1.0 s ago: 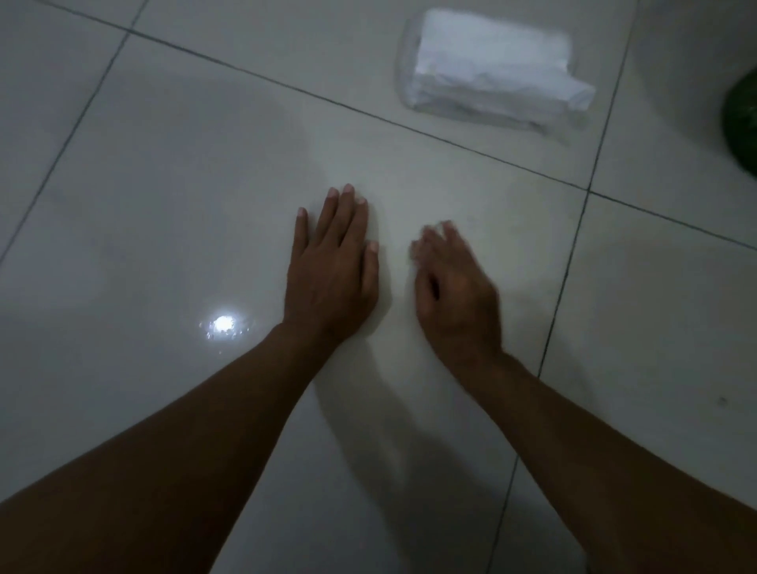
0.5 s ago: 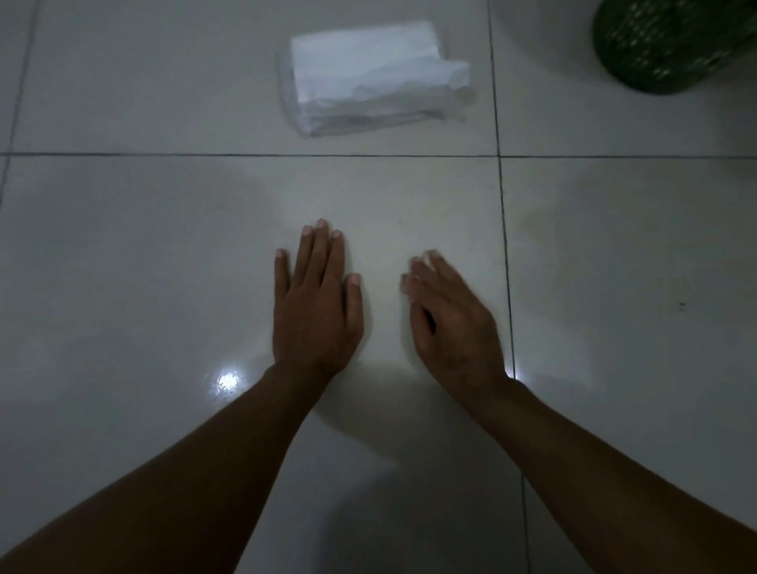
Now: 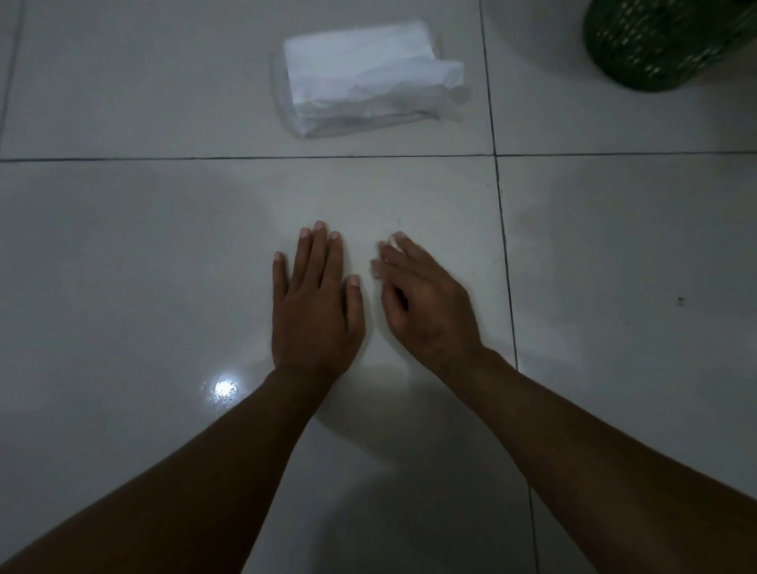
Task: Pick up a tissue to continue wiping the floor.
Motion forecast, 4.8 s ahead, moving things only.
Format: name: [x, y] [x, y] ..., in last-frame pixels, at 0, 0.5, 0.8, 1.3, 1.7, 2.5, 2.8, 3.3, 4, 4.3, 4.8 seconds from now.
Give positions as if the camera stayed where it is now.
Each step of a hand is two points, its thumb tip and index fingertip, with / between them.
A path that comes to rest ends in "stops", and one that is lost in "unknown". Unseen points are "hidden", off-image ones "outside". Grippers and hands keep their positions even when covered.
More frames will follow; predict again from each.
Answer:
crumpled soiled tissue: [377, 267] [382, 269] [430, 285] [446, 253] [433, 220] [464, 191] [480, 162] [464, 174] [492, 169] outside outside
left hand: [350, 276]/[328, 233] [353, 275]/[332, 232] [414, 260]/[400, 217] [424, 258]/[411, 213] [407, 238]/[386, 192] [410, 225]/[390, 176] [415, 220]/[393, 173] [410, 220]/[389, 174] [463, 191]/[443, 149] [605, 23]/outside outside
right hand: [391, 276]/[379, 255] [401, 272]/[388, 259] [448, 292]/[438, 274] [465, 257]/[452, 240] [446, 230]/[436, 211] [479, 206]/[466, 189] [497, 180]/[483, 155] [483, 194]/[466, 171] [513, 193]/[495, 161] [680, 4]/outside outside

